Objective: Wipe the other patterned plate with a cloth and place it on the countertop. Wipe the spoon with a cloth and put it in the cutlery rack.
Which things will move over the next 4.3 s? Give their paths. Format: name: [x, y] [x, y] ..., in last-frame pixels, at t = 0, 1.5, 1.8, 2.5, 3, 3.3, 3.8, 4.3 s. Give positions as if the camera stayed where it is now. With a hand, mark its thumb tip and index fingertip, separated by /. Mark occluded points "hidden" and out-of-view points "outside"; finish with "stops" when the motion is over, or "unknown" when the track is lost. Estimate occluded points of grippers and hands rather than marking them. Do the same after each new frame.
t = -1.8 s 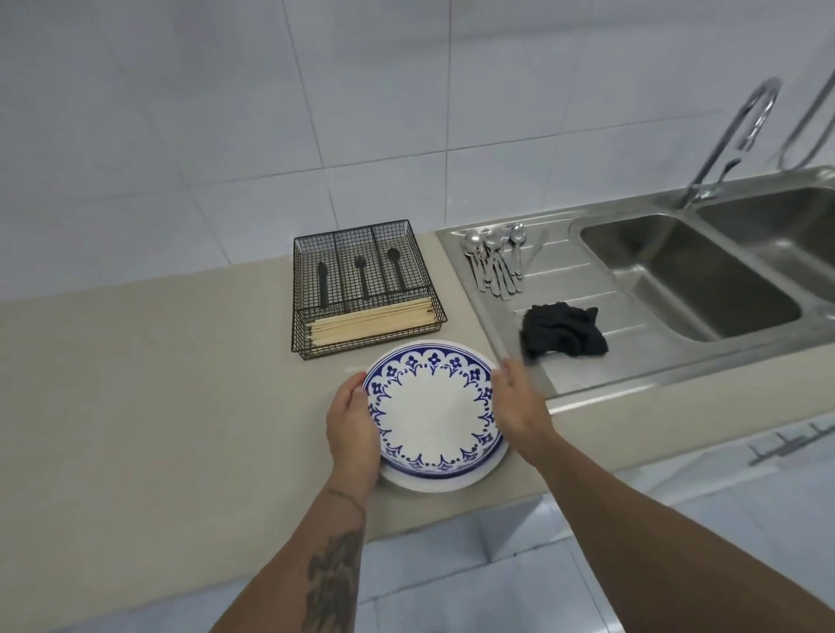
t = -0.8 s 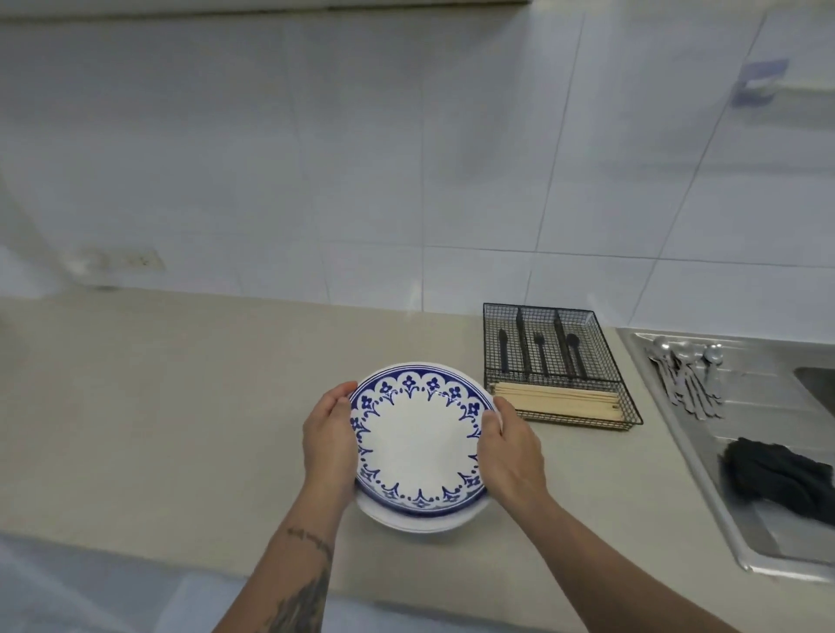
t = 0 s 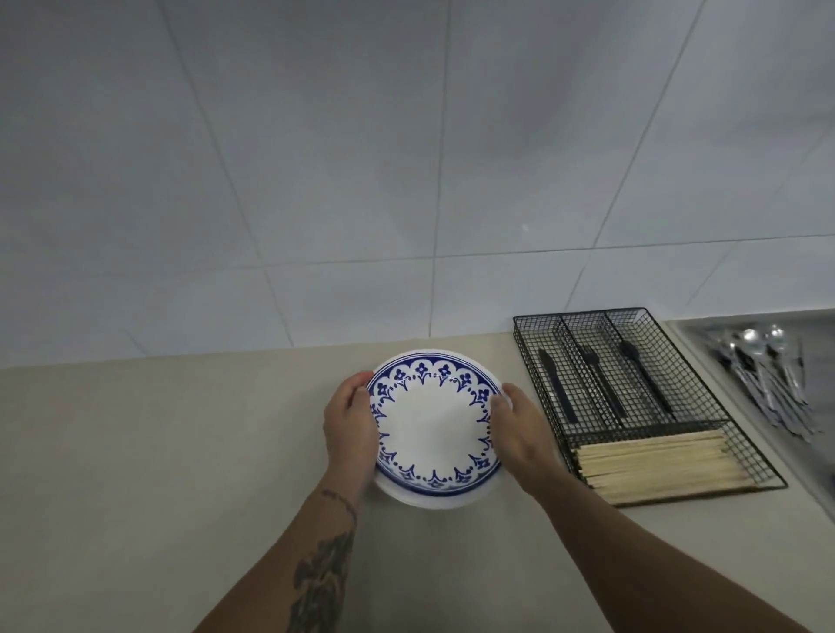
stack of plates with blue-patterned top plate: [434, 427] [426, 390] [425, 388] [414, 380] stops
left hand: [364, 394]/[379, 377] [372, 365]/[376, 348] [368, 372]/[362, 351] [608, 473]/[630, 457] outside outside outside outside/[830, 368]
right hand: [502, 395]/[497, 389] [486, 350]/[493, 339] [498, 382]/[505, 359] outside/[830, 562] outside outside outside outside

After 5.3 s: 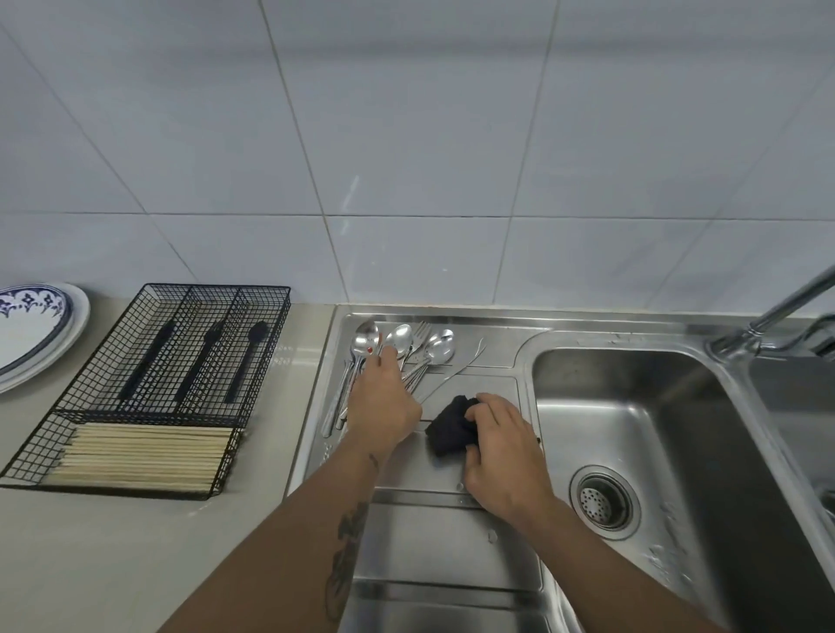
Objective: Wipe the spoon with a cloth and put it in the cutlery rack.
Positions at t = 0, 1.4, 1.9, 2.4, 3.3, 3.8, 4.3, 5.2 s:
black cloth: [453, 427] [419, 440] [456, 455] [410, 476] [467, 477] [451, 468] [451, 490] [434, 463]
metal spoon: hidden [356, 487] [384, 487] [358, 495] [423, 497] [402, 452] [383, 468] [373, 452]
left hand: [399, 396]/[394, 354] [335, 472]/[343, 408] [336, 489]/[367, 436] [364, 481]/[369, 437] [402, 497]/[392, 415] [412, 452]/[406, 428] [377, 434]/[381, 429] [347, 404]/[360, 409]
right hand: [474, 452]/[467, 419] [448, 503]/[425, 438] [491, 502]/[475, 439] [450, 524]/[415, 455] [507, 521]/[483, 460] [481, 514]/[466, 437] [483, 524]/[454, 459] [461, 511]/[442, 433]

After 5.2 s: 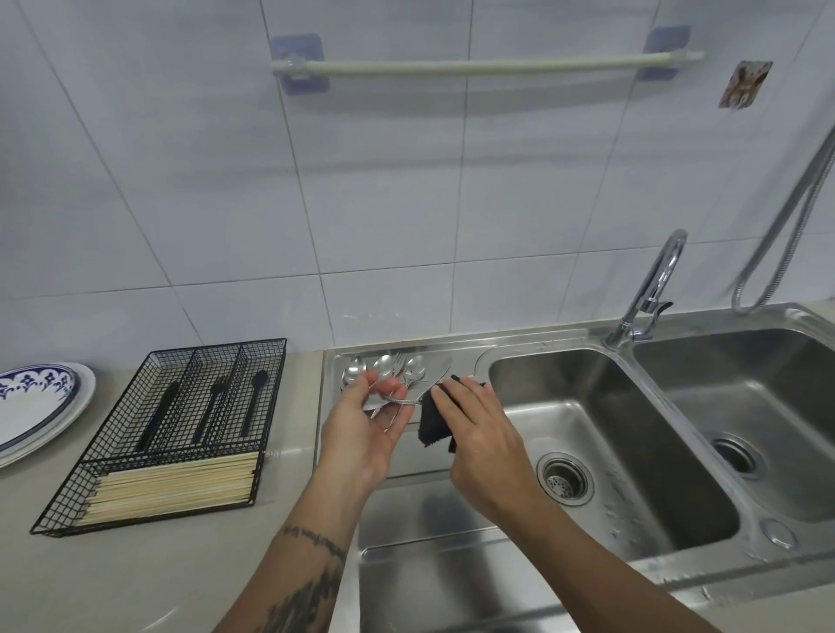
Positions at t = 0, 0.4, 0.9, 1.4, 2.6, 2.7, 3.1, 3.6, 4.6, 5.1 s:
black cloth: [436, 416] [436, 414] [417, 427] [394, 437] [402, 418] [408, 420] [417, 420] [419, 426] [409, 411] [456, 414]
metal spoon: [398, 401] [396, 392] [383, 410] [346, 419] [260, 385] [264, 384] [261, 398] stops
metal spoon: hidden hidden hidden hidden [374, 392] [374, 392] [374, 392] [374, 392] [382, 424] [410, 434]
left hand: [373, 377]/[384, 377] [376, 387]/[389, 383] [369, 417]/[374, 405] [335, 425]/[336, 414] [259, 398]/[268, 376] [260, 402]/[265, 375] [337, 389]/[341, 370] [361, 409]/[357, 381] [378, 427]/[383, 377] [387, 448]/[389, 387]
right hand: [460, 446]/[439, 388] [464, 437]/[438, 387] [449, 459]/[423, 401] [427, 474]/[395, 413] [429, 432]/[407, 397] [432, 434]/[411, 399] [441, 436]/[421, 400] [432, 453]/[423, 411] [432, 446]/[413, 400] [495, 455]/[474, 400]

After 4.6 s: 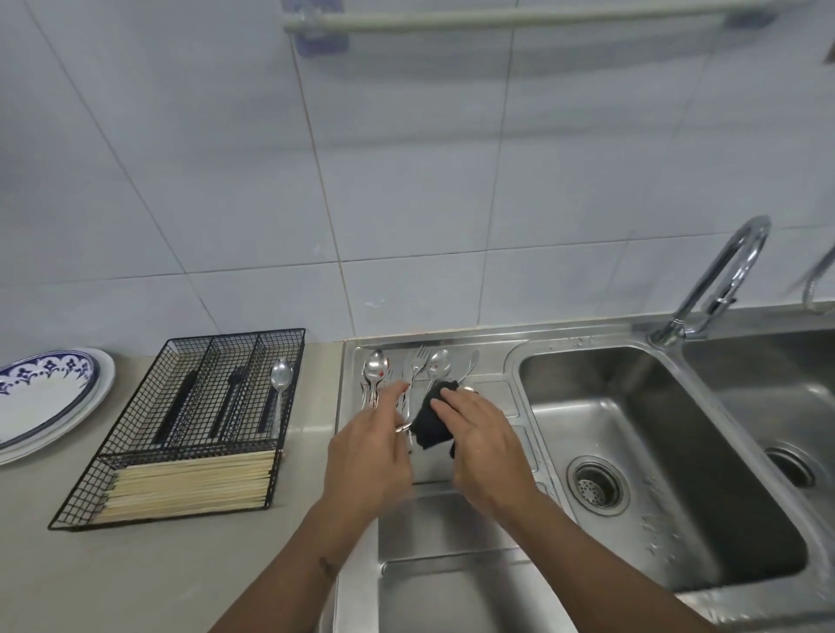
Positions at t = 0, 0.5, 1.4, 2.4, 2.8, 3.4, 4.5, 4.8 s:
black cloth: [434, 418] [488, 426] [459, 463] [447, 459] [460, 442] [445, 468] [463, 459] [456, 457]
metal spoon: [404, 427] [435, 443] [425, 465] [423, 467] [428, 452] hidden [412, 425] [404, 429]
left hand: [401, 435]/[407, 382] [411, 465]/[415, 398] [413, 484]/[413, 415] [411, 468]/[427, 415] [413, 460]/[409, 418] [425, 474]/[433, 412] [410, 446]/[416, 419] [419, 452]/[418, 417]
right hand: [459, 456]/[439, 405] [531, 474]/[508, 411] [487, 506]/[461, 450] [476, 493]/[450, 434] [486, 488]/[466, 424] [481, 485]/[453, 439] [486, 504]/[471, 437] [482, 502]/[464, 437]

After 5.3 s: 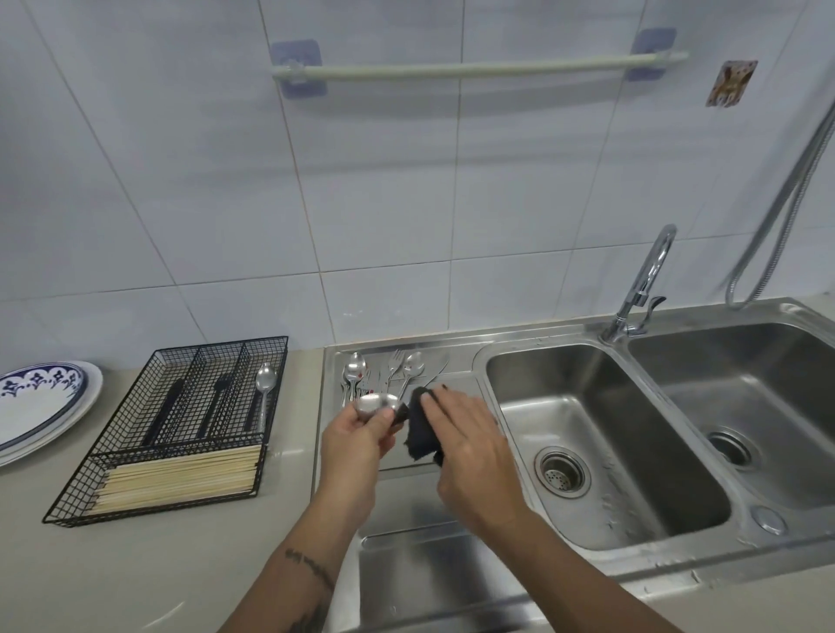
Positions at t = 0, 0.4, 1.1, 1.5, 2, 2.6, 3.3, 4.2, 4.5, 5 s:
black cloth: [421, 426] [415, 430] [397, 427] [386, 409] [363, 413] [371, 410] [398, 407] [437, 413] [441, 417] [430, 392]
metal spoon: [385, 405] [378, 409] [359, 416] [346, 394] [326, 393] [260, 378] [267, 372] [262, 396] stops
metal spoon: [408, 375] [408, 375] [408, 375] [408, 375] [408, 375] [408, 375] [408, 375] [408, 375] [408, 375] [402, 399]
left hand: [390, 414]/[393, 404] [383, 410]/[382, 399] [350, 413]/[355, 393] [351, 400]/[349, 381] [328, 394]/[325, 386] [256, 364]/[255, 362] [265, 384]/[262, 365] [395, 401]/[397, 388] [395, 400]/[397, 380] [387, 400]/[387, 381]
right hand: [444, 453]/[429, 397] [443, 459]/[417, 397] [420, 455]/[399, 399] [396, 431]/[382, 387] [391, 447]/[365, 388] [394, 417]/[364, 385] [423, 415]/[397, 390] [441, 435]/[437, 400] [445, 440]/[435, 422] [444, 406]/[432, 382]

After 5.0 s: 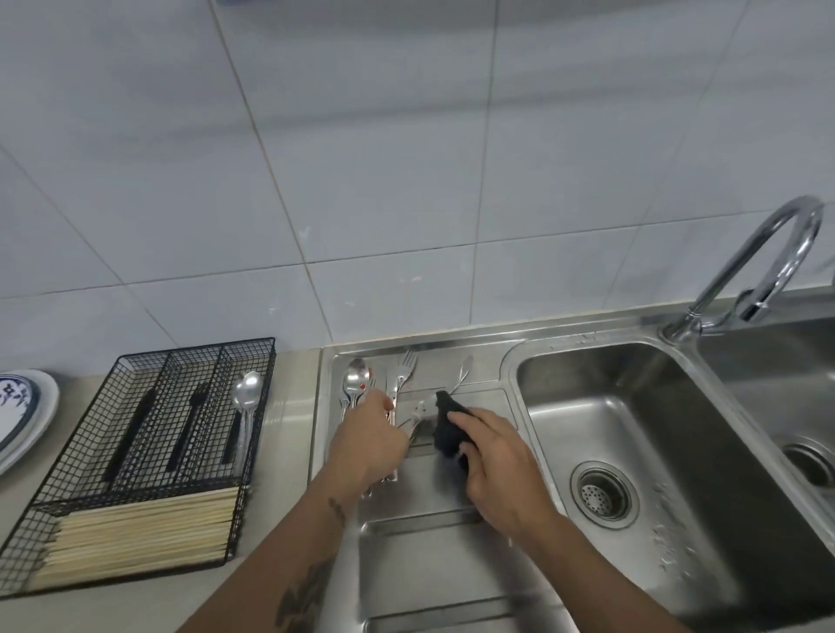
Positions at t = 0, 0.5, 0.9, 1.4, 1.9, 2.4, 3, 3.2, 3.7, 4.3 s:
black cloth: [449, 426] [431, 457] [450, 473] [435, 503] [429, 535] [440, 538] [438, 526] [446, 516] [459, 533] [448, 525]
metal spoon: [414, 423] [393, 478] [407, 495] [401, 526] [406, 544] [411, 568] [400, 544] [408, 534] [399, 538] [382, 493]
left hand: [393, 433]/[394, 405] [396, 482]/[388, 443] [405, 511]/[404, 469] [407, 538]/[401, 473] [408, 561]/[406, 513] [397, 565]/[412, 537] [381, 584]/[409, 511] [386, 579]/[413, 524] [401, 533]/[405, 513] [394, 519]/[389, 507]
right hand: [467, 446]/[451, 412] [464, 502]/[429, 431] [504, 554]/[464, 474] [477, 573]/[444, 491] [478, 605]/[441, 529] [483, 594]/[445, 529] [482, 592]/[452, 522] [491, 578]/[460, 507] [504, 588]/[475, 513] [490, 586]/[459, 501]

